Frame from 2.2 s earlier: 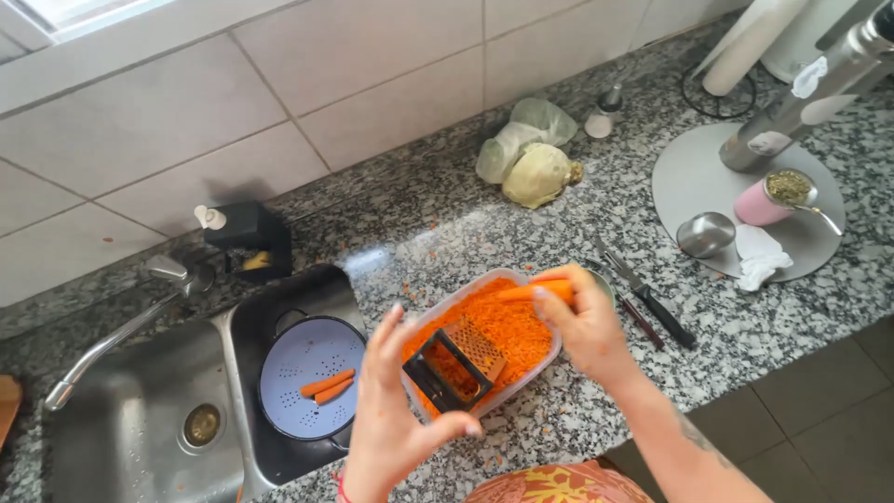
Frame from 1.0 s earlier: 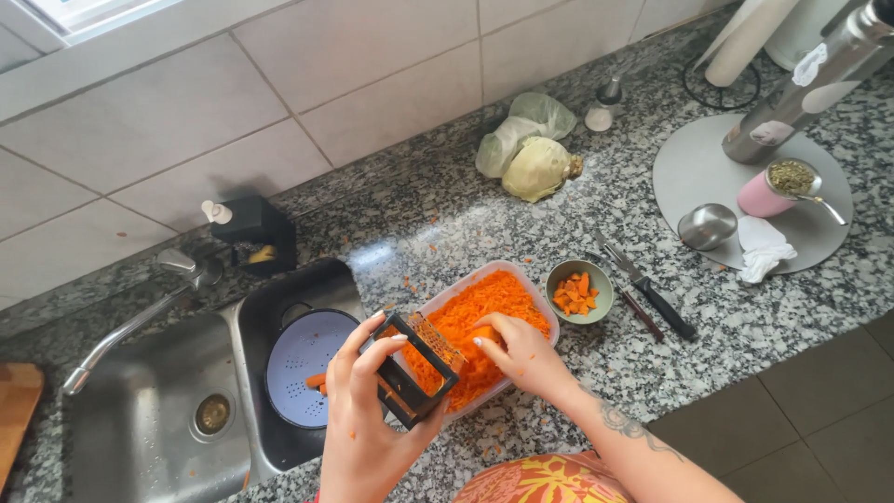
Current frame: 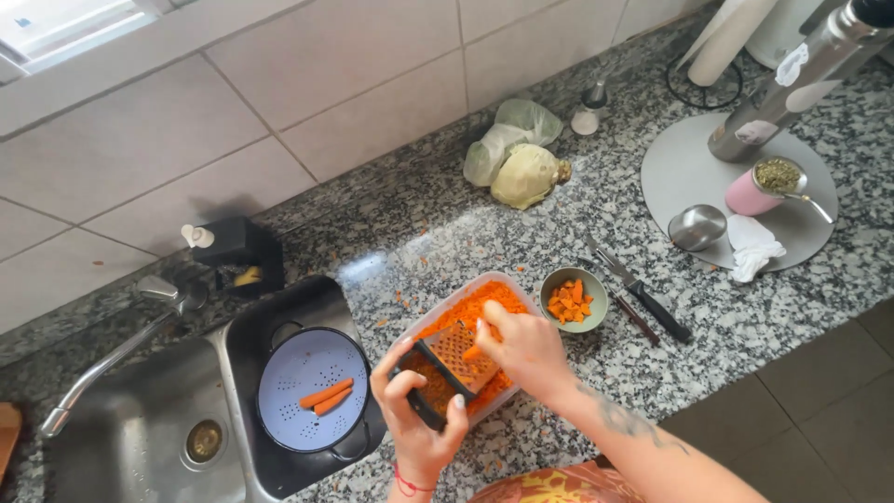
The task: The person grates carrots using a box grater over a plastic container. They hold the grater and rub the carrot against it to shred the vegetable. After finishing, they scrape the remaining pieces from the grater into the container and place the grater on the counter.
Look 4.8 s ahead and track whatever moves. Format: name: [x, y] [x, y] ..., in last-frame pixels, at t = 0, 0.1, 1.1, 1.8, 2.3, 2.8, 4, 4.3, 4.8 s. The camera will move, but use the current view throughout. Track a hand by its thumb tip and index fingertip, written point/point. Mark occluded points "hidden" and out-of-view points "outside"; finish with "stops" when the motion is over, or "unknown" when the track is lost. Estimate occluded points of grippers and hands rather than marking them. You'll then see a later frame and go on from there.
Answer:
thick peeled carrot: [479, 347] [477, 341] [487, 331] [482, 344] [480, 328] [471, 330] [481, 335] [458, 351] [493, 342]
right hand: [483, 322]/[501, 335] [476, 324]/[492, 335] [482, 327]/[491, 332] [465, 334]/[491, 348] [467, 321]/[485, 335] [457, 322]/[476, 335] [469, 332]/[474, 330] [460, 346]/[476, 348] [474, 340]/[489, 349]

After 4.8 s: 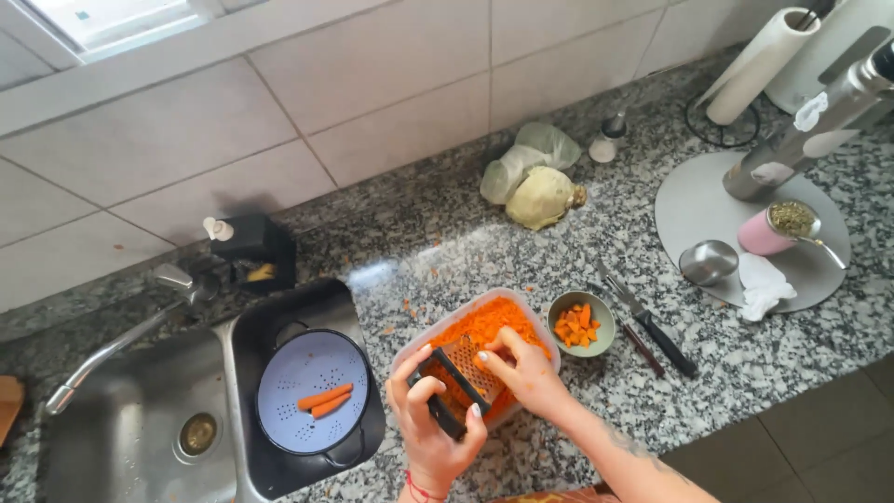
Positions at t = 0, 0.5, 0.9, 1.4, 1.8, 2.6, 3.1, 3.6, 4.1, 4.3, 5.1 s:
thick peeled carrot: [500, 356] [496, 359] [494, 354] [495, 359] [498, 362] [488, 356] [479, 365] [477, 379] [491, 366] [495, 364] [495, 356]
right hand: [481, 353]/[496, 363] [479, 357]/[493, 369] [477, 357]/[491, 371] [477, 358]/[495, 369] [481, 355]/[494, 371] [472, 351]/[488, 365] [461, 361]/[479, 377] [474, 374]/[483, 385] [475, 360]/[486, 376] [478, 357]/[492, 375] [489, 359]/[480, 350]

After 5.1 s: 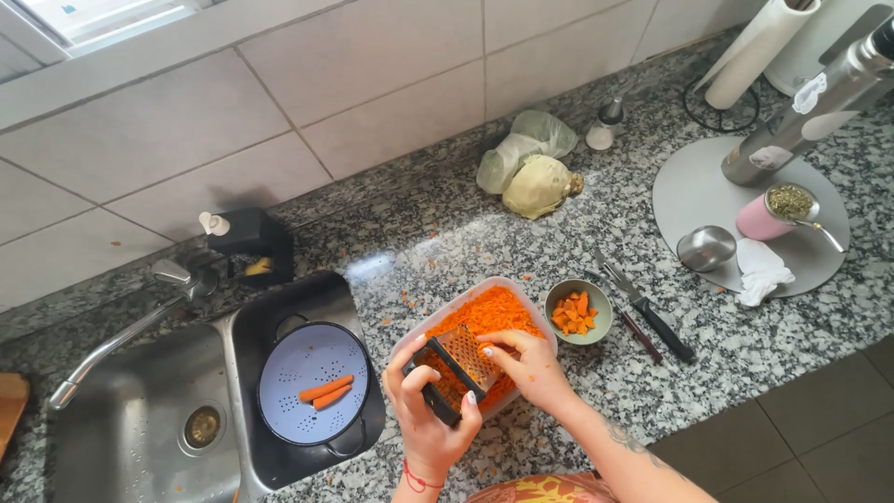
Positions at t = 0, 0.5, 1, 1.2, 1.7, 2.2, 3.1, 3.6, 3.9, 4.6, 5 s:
thick peeled carrot: [492, 345] [479, 356] [492, 346] [488, 346] [481, 353] [480, 355] [483, 351] [485, 355] [486, 351] [483, 361] [486, 354]
right hand: [486, 347]/[477, 339] [467, 348]/[480, 363] [476, 340]/[486, 352] [473, 341]/[487, 355] [463, 346]/[479, 362] [464, 347]/[480, 364] [467, 345]/[484, 360] [469, 349]/[485, 364] [471, 345]/[489, 359] [467, 356]/[485, 370] [470, 347]/[487, 362]

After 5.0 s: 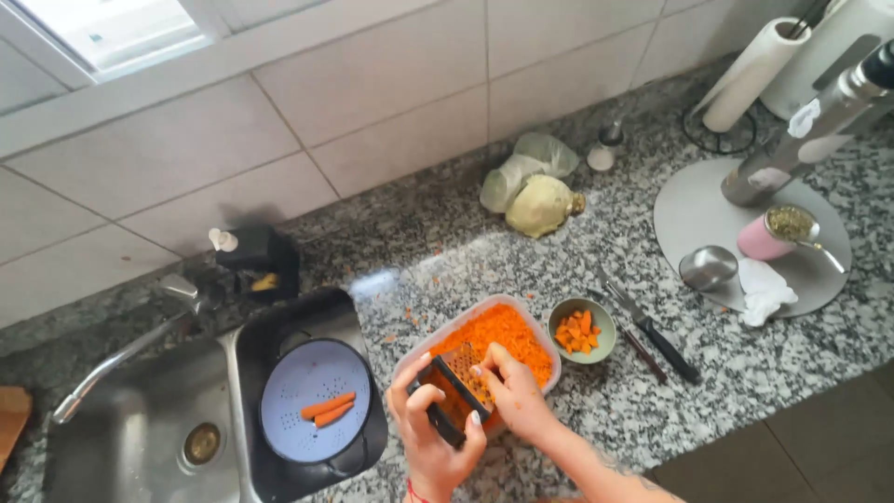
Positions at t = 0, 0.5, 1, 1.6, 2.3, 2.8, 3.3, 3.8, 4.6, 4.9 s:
thick peeled carrot: [489, 372] [493, 371] [503, 367] [558, 298] [560, 286] stops
long peeled carrot: [328, 405] [328, 405] [328, 405] [327, 405] [301, 355] [522, 335] [497, 361] [491, 364] [483, 373] [478, 368]
left hand: [468, 408]/[444, 399] [467, 405]/[443, 398] [474, 413]/[445, 392] [313, 405]/[311, 394] [316, 358]/[317, 348] [457, 405]/[416, 338] [453, 402]/[443, 390] stops
right hand: [473, 364]/[490, 380] [478, 364]/[494, 379] [489, 378]/[491, 373] [572, 329]/[554, 317] [495, 335]/[483, 322] [528, 329]/[537, 342] [494, 346]/[510, 356] [489, 346]/[506, 356] [483, 348]/[507, 365] [481, 343]/[503, 361]

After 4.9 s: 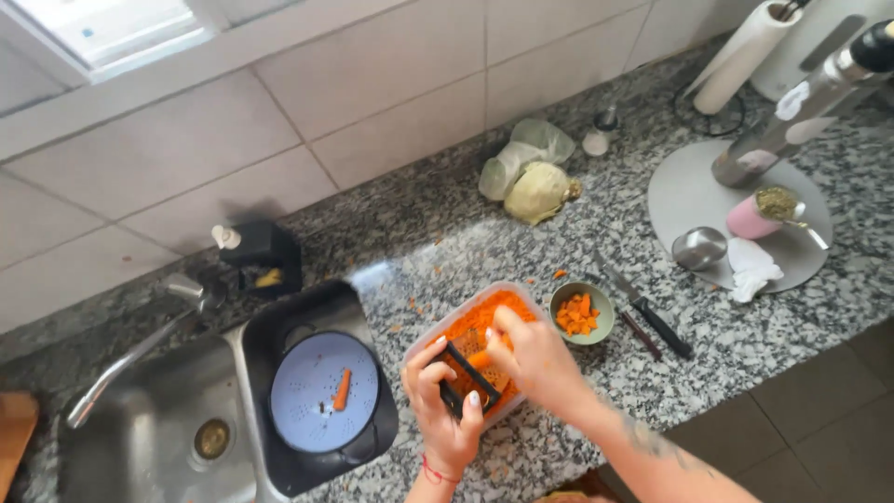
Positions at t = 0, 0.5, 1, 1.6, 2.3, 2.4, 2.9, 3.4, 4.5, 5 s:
long peeled carrot: [486, 356] [487, 338] [487, 354] [490, 360] [501, 350] [491, 362] [492, 342] [498, 344] [490, 346] [479, 361]
right hand: [489, 332]/[510, 348] [485, 322]/[498, 335] [479, 336]/[499, 350] [486, 342]/[506, 353] [493, 337]/[506, 347] [484, 347]/[504, 358] [481, 331]/[498, 346] [488, 334]/[502, 347] [483, 334]/[491, 338] [477, 346]/[479, 348]

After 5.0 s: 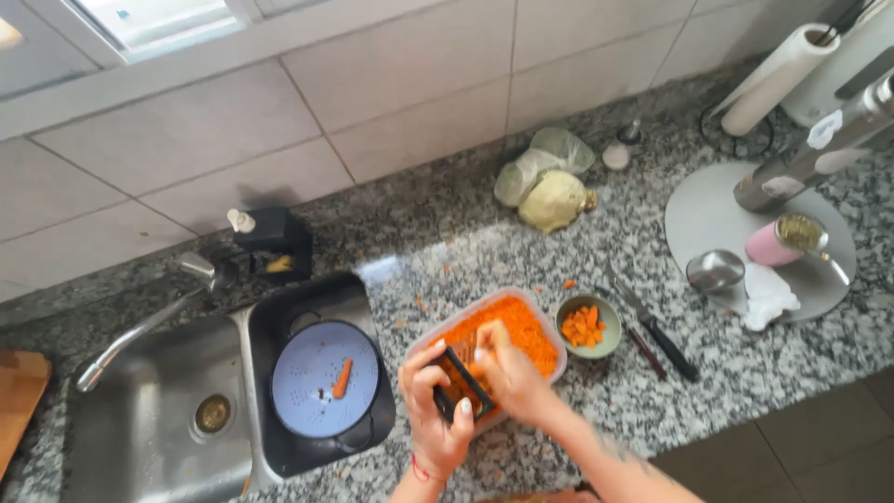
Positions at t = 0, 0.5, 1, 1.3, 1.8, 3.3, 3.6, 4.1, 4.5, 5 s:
long peeled carrot: [481, 365] [480, 366] [492, 349] [496, 350] [508, 355] [508, 361] [506, 361] [506, 359] [494, 367] [494, 367]
right hand: [480, 349]/[481, 352] [477, 355]/[484, 362] [486, 350]/[492, 356] [489, 352]/[500, 359] [490, 352]/[499, 360] [489, 356]/[505, 369] [488, 356]/[504, 371] [487, 352]/[501, 369] [481, 361]/[493, 381] [475, 359]/[491, 376]

